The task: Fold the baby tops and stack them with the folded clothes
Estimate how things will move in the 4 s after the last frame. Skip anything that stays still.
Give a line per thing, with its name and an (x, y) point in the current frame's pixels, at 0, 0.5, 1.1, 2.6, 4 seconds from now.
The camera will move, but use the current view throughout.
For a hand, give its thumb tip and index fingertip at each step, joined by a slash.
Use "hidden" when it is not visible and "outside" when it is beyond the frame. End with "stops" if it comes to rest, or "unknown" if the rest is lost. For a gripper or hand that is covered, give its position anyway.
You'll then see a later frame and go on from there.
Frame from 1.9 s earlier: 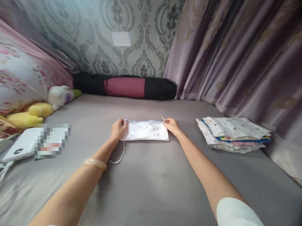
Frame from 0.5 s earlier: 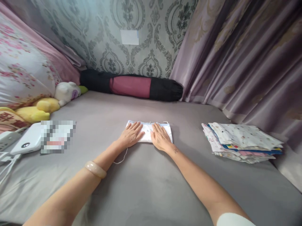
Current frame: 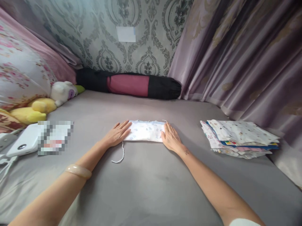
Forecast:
left hand: (130, 131)/(132, 123) (138, 130)/(138, 123) (142, 132)/(142, 126) (121, 124)/(124, 122) (118, 124)/(122, 120)
right hand: (162, 132)/(165, 124) (159, 131)/(160, 123) (155, 131)/(158, 124) (137, 131)/(138, 123) (125, 128)/(127, 121)

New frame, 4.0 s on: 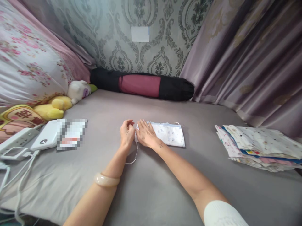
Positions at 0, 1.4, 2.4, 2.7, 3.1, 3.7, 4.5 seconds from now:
white printed baby top with ties: (160, 134) (159, 134) (158, 133) (158, 133) (159, 133) (159, 133) (162, 121)
left hand: (130, 125)/(133, 121) (158, 131)/(156, 125) (150, 127)/(147, 122) (146, 124)/(146, 124) (145, 125)/(146, 124) (146, 122)/(146, 121) (143, 116)/(146, 115)
right hand: (137, 129)/(138, 122) (161, 131)/(163, 124) (167, 130)/(170, 124) (174, 127)/(170, 126) (172, 127)/(171, 125) (177, 127)/(175, 125) (183, 122)/(179, 120)

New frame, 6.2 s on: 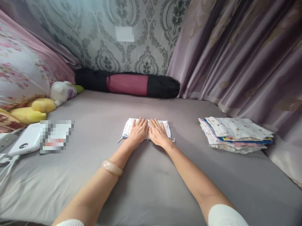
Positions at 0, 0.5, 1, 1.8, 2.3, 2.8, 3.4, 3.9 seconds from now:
left hand: (148, 127)/(147, 121) (148, 127)/(147, 122) (144, 126)/(142, 121) (146, 127)/(144, 121) (143, 125)/(140, 120) (142, 125)/(140, 121) (141, 125)/(137, 120) (137, 124)/(132, 119)

